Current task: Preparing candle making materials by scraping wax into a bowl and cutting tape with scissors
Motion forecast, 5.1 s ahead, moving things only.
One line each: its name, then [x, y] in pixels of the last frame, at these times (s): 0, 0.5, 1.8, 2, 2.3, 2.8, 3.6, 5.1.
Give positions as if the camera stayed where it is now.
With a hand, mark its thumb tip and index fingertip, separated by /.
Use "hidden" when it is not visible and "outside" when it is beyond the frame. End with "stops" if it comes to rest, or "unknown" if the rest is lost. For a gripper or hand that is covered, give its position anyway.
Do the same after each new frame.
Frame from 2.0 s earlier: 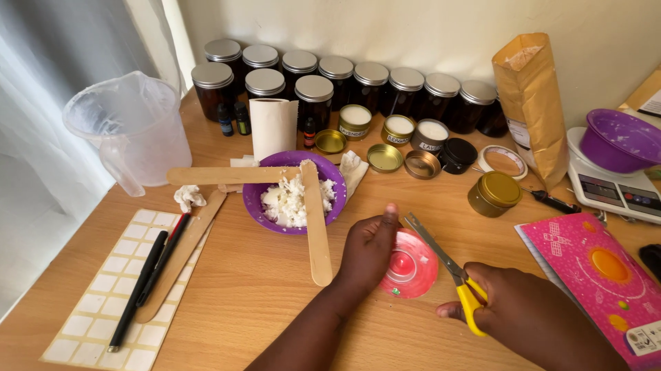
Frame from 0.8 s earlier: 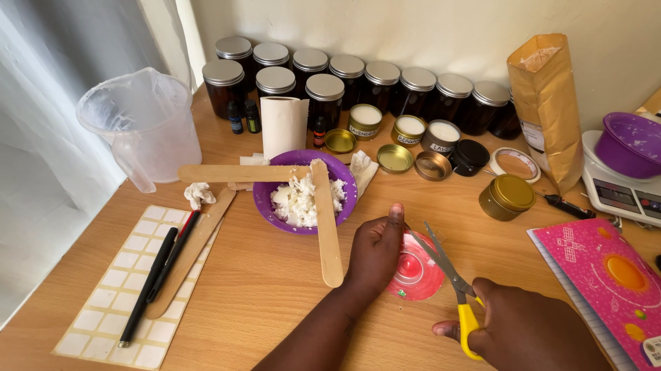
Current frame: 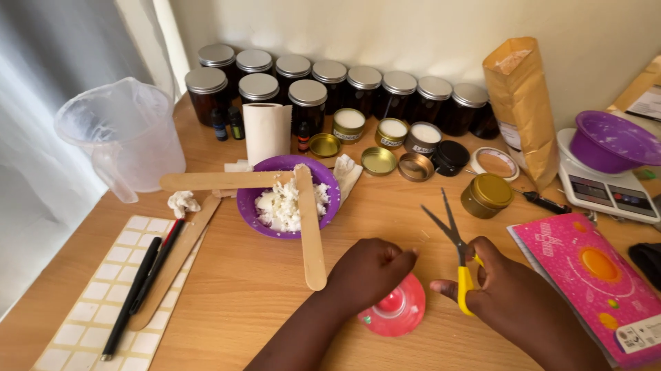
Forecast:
yellow-handled scissors: [462, 250] [429, 256] [483, 243] [464, 243] [439, 234] [478, 251] stops
red tape roll: [393, 304] [389, 322] [389, 322] [389, 322] [389, 322] [389, 322] [389, 322] [402, 331]
white paper tissue: [347, 174] [347, 174] [347, 174] [347, 174] [347, 174] [346, 172] [417, 225] [459, 213]
left hand: [417, 250]/[379, 274] [426, 252]/[414, 243] [405, 242]/[389, 247] [383, 214]/[392, 221] [390, 222]/[390, 223] [355, 199]/[386, 223] [421, 251]/[420, 215] outside/[451, 288]
right hand: [434, 287]/[470, 272] [442, 295]/[443, 242] [510, 260]/[490, 227] [502, 258]/[483, 234] [470, 233]/[476, 250] [353, 189]/[347, 186] [421, 235]/[416, 218] [478, 223]/[461, 203]

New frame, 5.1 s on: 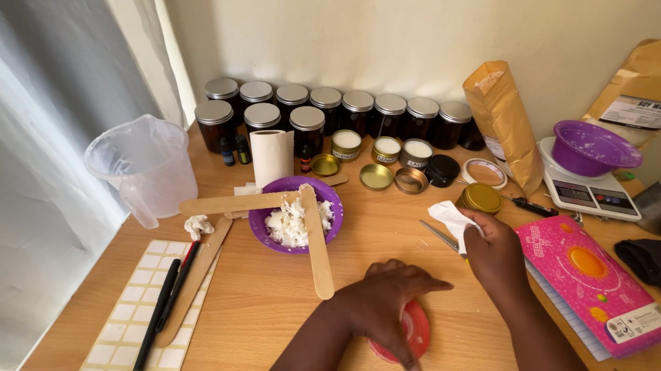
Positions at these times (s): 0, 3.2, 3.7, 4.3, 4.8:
red tape roll: [409, 332] hidden hidden [473, 345] [461, 346]
white paper tissue: [453, 221] [405, 224] [382, 248] [402, 233] [405, 223]
right hand: [471, 228]/[455, 211] [413, 220]/[400, 205] [387, 254]/[383, 270] [397, 236]/[400, 238] [407, 233]/[401, 225]

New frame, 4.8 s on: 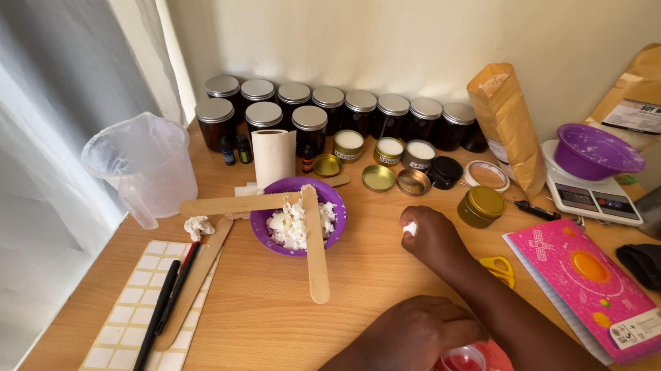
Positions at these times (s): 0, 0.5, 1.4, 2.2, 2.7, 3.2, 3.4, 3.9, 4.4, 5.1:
red tape roll: [471, 358] [468, 356] [465, 350] [454, 344] [454, 344] [454, 344] [454, 344] [454, 344] [454, 344] [464, 348]
white paper tissue: [410, 228] [416, 228] [415, 226] [409, 253] [392, 248] [444, 221] [415, 217] [396, 240] [346, 198] [351, 196]
left hand: outside/[487, 342] [469, 369]/[481, 342] [458, 355]/[462, 332] [402, 251]/[398, 249] [389, 244]/[386, 234] [367, 232]/[376, 241] [364, 233]/[375, 240] [366, 235]/[384, 249] [364, 236]/[379, 250] outside/[483, 316]
right hand: [411, 237]/[405, 229] [410, 238]/[408, 234] [415, 235]/[414, 232] [408, 249]/[401, 243] [401, 249]/[401, 224] [442, 222]/[437, 213] [421, 218]/[407, 211] [406, 249]/[405, 255] [345, 202]/[339, 192] [446, 250]/[432, 238]

